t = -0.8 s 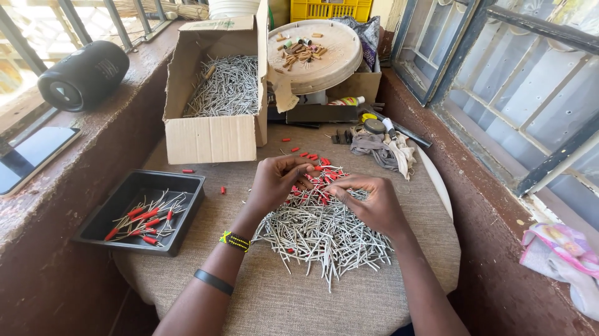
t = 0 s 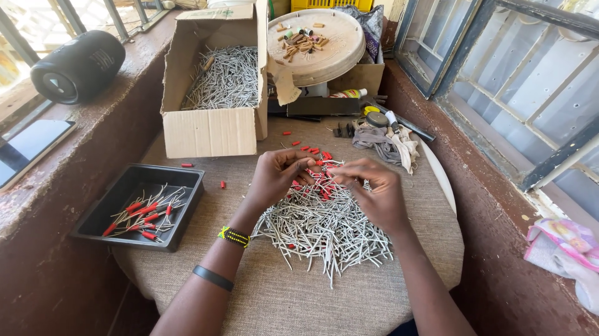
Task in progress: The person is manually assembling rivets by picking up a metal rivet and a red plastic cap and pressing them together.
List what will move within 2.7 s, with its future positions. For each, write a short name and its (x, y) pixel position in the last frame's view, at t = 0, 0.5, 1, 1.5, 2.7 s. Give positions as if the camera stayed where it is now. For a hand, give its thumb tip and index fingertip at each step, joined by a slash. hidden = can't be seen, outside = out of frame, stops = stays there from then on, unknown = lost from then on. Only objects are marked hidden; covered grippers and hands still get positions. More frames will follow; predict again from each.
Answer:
red plastic cap: (319, 163) (325, 165) (329, 167) (332, 172) (323, 164)
left hand: (312, 161)/(318, 158) (319, 163)/(325, 162) (322, 164)/(330, 164) (327, 171)/(335, 170) (319, 165)/(327, 162)
right hand: (337, 180)/(333, 173) (357, 164)/(359, 159) (352, 165)/(355, 160) (349, 165)/(365, 162) (353, 168)/(351, 161)

